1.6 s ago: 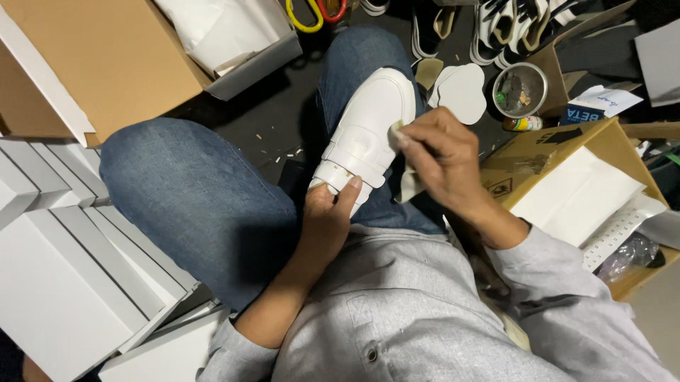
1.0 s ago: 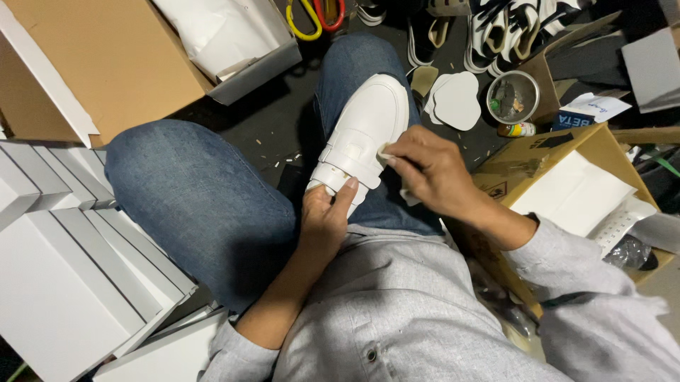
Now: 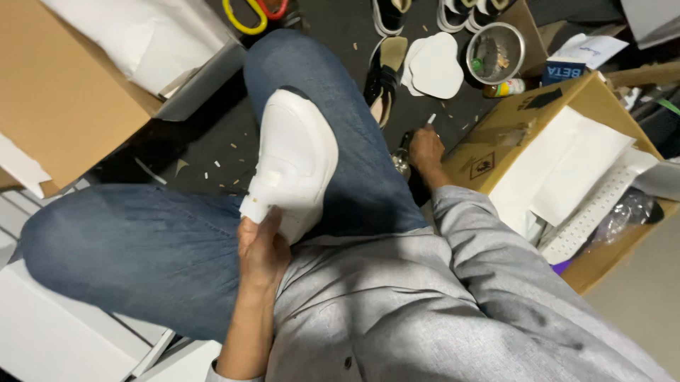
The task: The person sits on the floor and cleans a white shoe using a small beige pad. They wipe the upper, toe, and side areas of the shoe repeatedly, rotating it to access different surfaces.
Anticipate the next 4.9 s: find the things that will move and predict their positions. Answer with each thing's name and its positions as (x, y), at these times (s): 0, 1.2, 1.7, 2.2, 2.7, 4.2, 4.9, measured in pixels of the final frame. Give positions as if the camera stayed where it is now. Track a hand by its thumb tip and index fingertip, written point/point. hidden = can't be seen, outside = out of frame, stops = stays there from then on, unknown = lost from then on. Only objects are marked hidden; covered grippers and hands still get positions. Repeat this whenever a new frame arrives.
white strap shoe: (291, 164) (269, 163) (268, 165) (277, 159) (285, 155) (284, 151) (291, 154)
small beige pad: hidden hidden hidden (360, 108) (312, 139) (321, 137) (323, 145)
clear plastic bottle: (402, 159) (413, 144) hidden hidden hidden hidden hidden
left hand: (277, 205)/(281, 199) (251, 191)/(265, 190) (245, 188)/(264, 176) (282, 185)/(297, 198) (298, 190)/(311, 212) (303, 186)/(314, 216) (312, 190)/(316, 224)
right hand: (422, 141)/(417, 144) (431, 121)/(440, 124) (437, 129)/(443, 136) (368, 122)/(367, 117) (316, 148)/(307, 147) (329, 141)/(324, 145) (329, 147)/(325, 153)

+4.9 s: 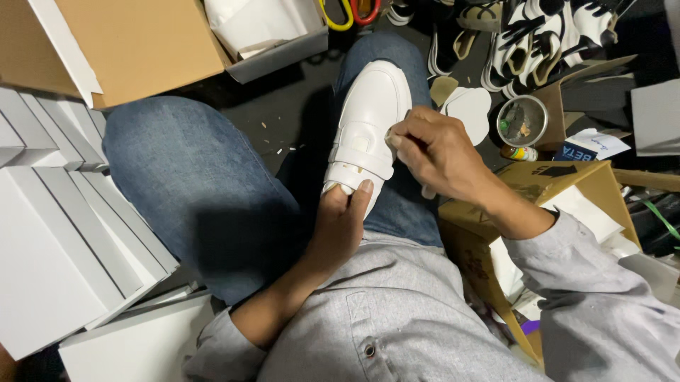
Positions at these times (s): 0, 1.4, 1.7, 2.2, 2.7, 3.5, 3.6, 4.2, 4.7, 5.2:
white strap shoe: (367, 136) (367, 134) (364, 136) (364, 136) (353, 164) (378, 176) (376, 172) (350, 177) (352, 190) (348, 189)
small beige pad: (392, 139) (378, 58) (386, 105) (389, 135) (428, 105) (391, 186) (377, 193) (469, 156) (455, 163) (452, 157)
left hand: (375, 175)/(368, 208) (360, 184)/(369, 173) (369, 175)/(370, 199) (365, 173)/(369, 192) (385, 209)/(366, 229) (353, 198)/(364, 183) (348, 195)/(364, 176) (321, 226)/(296, 238) (350, 207)/(324, 213) (346, 206)/(322, 199)
right hand: (397, 142)/(391, 147) (381, 76)/(379, 64) (398, 120)/(383, 111) (397, 145)/(386, 141) (429, 126)/(424, 119) (396, 185)/(386, 182) (386, 193)/(375, 191) (489, 146)/(493, 146) (468, 165)/(468, 160) (452, 158)/(454, 166)

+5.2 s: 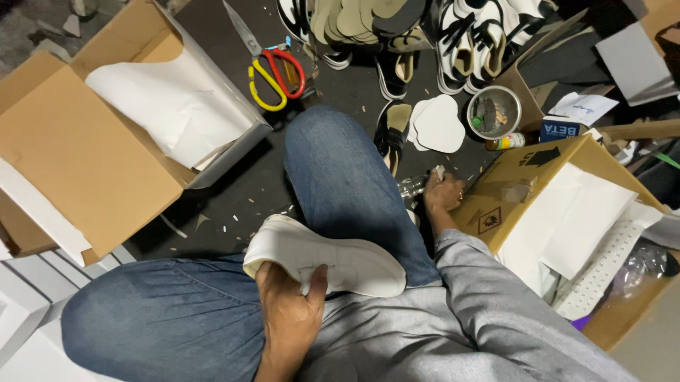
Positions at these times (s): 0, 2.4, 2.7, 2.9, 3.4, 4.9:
white strap shoe: (324, 260) hidden (233, 281) (248, 304) (327, 298) (337, 292)
small beige pad: (438, 173) hidden hidden hidden (388, 153) (349, 209)
clear plastic bottle: (412, 188) hidden hidden hidden hidden (421, 200)

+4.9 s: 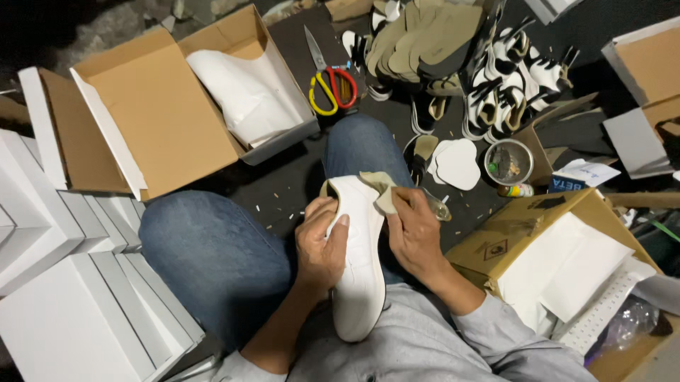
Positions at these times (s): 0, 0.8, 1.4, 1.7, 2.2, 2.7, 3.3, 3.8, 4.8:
white strap shoe: (358, 258) (375, 252) (374, 249) (371, 250) (366, 249) (366, 252) (363, 253) (365, 250) (388, 213)
small beige pad: (380, 191) (410, 188) (400, 169) (399, 213) (379, 161) (389, 203) (388, 212) (382, 164) (413, 153)
left hand: (346, 222)/(342, 243) (379, 221)/(373, 235) (368, 217)/(357, 228) (361, 213)/(353, 229) (378, 206)/(365, 212) (362, 203)/(362, 213) (359, 204)/(361, 206) (352, 201)/(359, 207) (380, 225)/(375, 223)
right hand: (394, 210)/(384, 205) (422, 207)/(411, 195) (413, 177)/(402, 194) (400, 246)/(396, 224) (396, 173)/(387, 187) (393, 242)/(385, 218) (389, 258)/(382, 232) (401, 182)/(400, 203) (431, 176)/(413, 179)

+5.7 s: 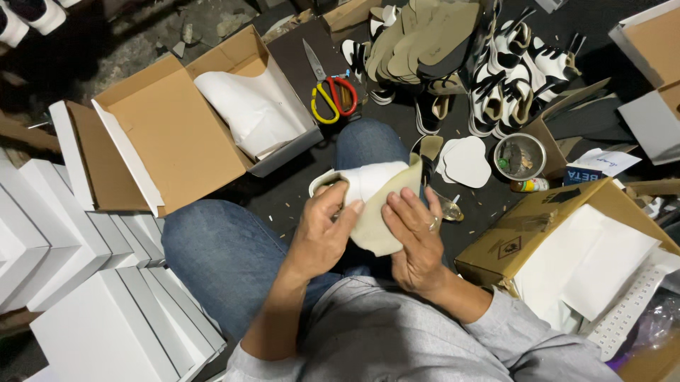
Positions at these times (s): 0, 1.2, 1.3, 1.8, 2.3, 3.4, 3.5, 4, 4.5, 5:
white strap shoe: (361, 189) (343, 160) (336, 164) (336, 165) (339, 162) (338, 168) (345, 176) (352, 168) stops
small beige pad: (382, 215) (388, 177) (389, 181) (364, 178) (374, 198) (369, 195) (413, 183) (403, 190) (387, 159) (387, 148)
left hand: (359, 213)/(356, 217) (378, 219)/(384, 197) (380, 208)/(385, 208) (342, 182)/(371, 189) (344, 190)/(370, 206) (361, 201)/(369, 202) (353, 200)/(361, 201) (361, 207)/(363, 213) stops
right hand: (392, 250)/(383, 215) (410, 193)/(392, 166) (408, 202)/(396, 172) (371, 207)/(360, 176) (384, 227)/(364, 200) (383, 208)/(371, 193) (431, 194)/(416, 196) (406, 207)/(403, 203) (382, 178)/(391, 182) (377, 170)/(387, 168)

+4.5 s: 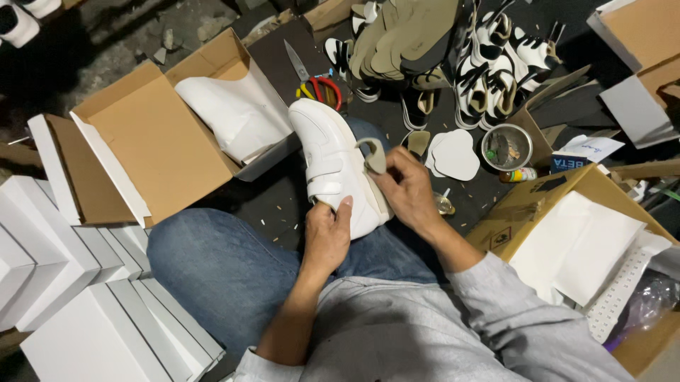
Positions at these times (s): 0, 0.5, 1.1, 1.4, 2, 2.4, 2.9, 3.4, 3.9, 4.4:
small beige pad: (373, 156) (373, 144) (370, 141) (377, 168) (380, 204) (364, 183) (359, 155) (358, 168) (360, 178) (366, 149)
left hand: (346, 204)/(352, 208) (348, 204)/(351, 214) (347, 204)/(352, 214) (339, 204)/(344, 214) (349, 202)/(348, 214) (349, 204)/(351, 213) (353, 205)/(346, 223) (347, 198)/(344, 224) (349, 196)/(345, 221) (359, 203)/(350, 229)
right hand: (369, 175)/(378, 178) (364, 167)/(374, 165) (360, 162)/(368, 153) (369, 188)/(378, 183) (388, 220)/(381, 216) (371, 201)/(368, 197) (366, 164)/(369, 170) (370, 187)/(364, 186) (367, 191)/(366, 191) (372, 160)/(372, 163)

